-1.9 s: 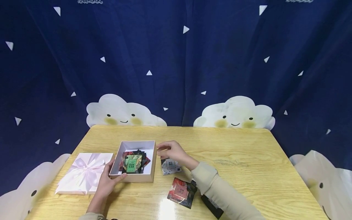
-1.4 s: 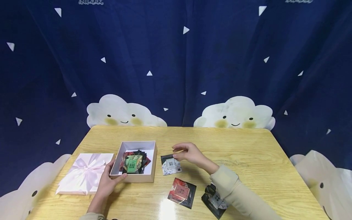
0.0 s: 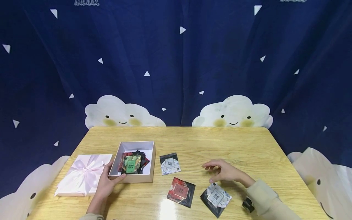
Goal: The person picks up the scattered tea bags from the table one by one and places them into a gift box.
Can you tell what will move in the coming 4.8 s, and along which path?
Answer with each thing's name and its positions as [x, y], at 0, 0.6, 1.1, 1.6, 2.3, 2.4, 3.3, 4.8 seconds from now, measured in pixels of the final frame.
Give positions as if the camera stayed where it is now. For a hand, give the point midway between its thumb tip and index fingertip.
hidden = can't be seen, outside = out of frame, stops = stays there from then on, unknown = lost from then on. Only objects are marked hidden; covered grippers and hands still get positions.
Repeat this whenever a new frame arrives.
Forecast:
white and black tea bag: [216, 200] [215, 199] [216, 198] [216, 189] [210, 178] [209, 177] [188, 164] [151, 148]
right hand: [207, 173] [216, 187] [218, 188] [221, 176] [219, 168] [217, 166] [199, 155] [163, 139]

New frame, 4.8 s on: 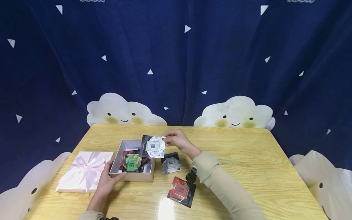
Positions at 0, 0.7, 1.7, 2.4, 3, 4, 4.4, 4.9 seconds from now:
white and black tea bag: [152, 147] [136, 154] stops
white and black tea bag: [171, 163] [171, 163] [171, 163] [171, 163] [171, 162] [172, 157] [173, 155] [170, 148]
right hand: [165, 138] [149, 146] [162, 146] [172, 149] [177, 157] [182, 150] [183, 147] [181, 141]

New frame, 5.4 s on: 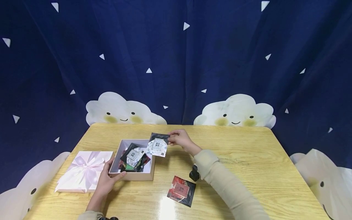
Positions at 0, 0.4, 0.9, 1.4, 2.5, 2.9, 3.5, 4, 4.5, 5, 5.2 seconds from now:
white and black tea bag: [158, 145] [148, 149] [136, 154] [127, 164] stops
right hand: [169, 137] [159, 141] [149, 144] [150, 145] [166, 152] [172, 158] [181, 173] [190, 181] [191, 188] [193, 189] [193, 186]

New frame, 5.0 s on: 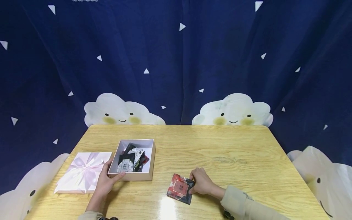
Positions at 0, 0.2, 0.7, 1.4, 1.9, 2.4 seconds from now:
red and black tea bag: [181, 189] [181, 187] [181, 186] [180, 179] [172, 168] [157, 158]
right hand: [192, 187] [192, 185] [192, 179] [192, 171] [184, 161] [169, 151]

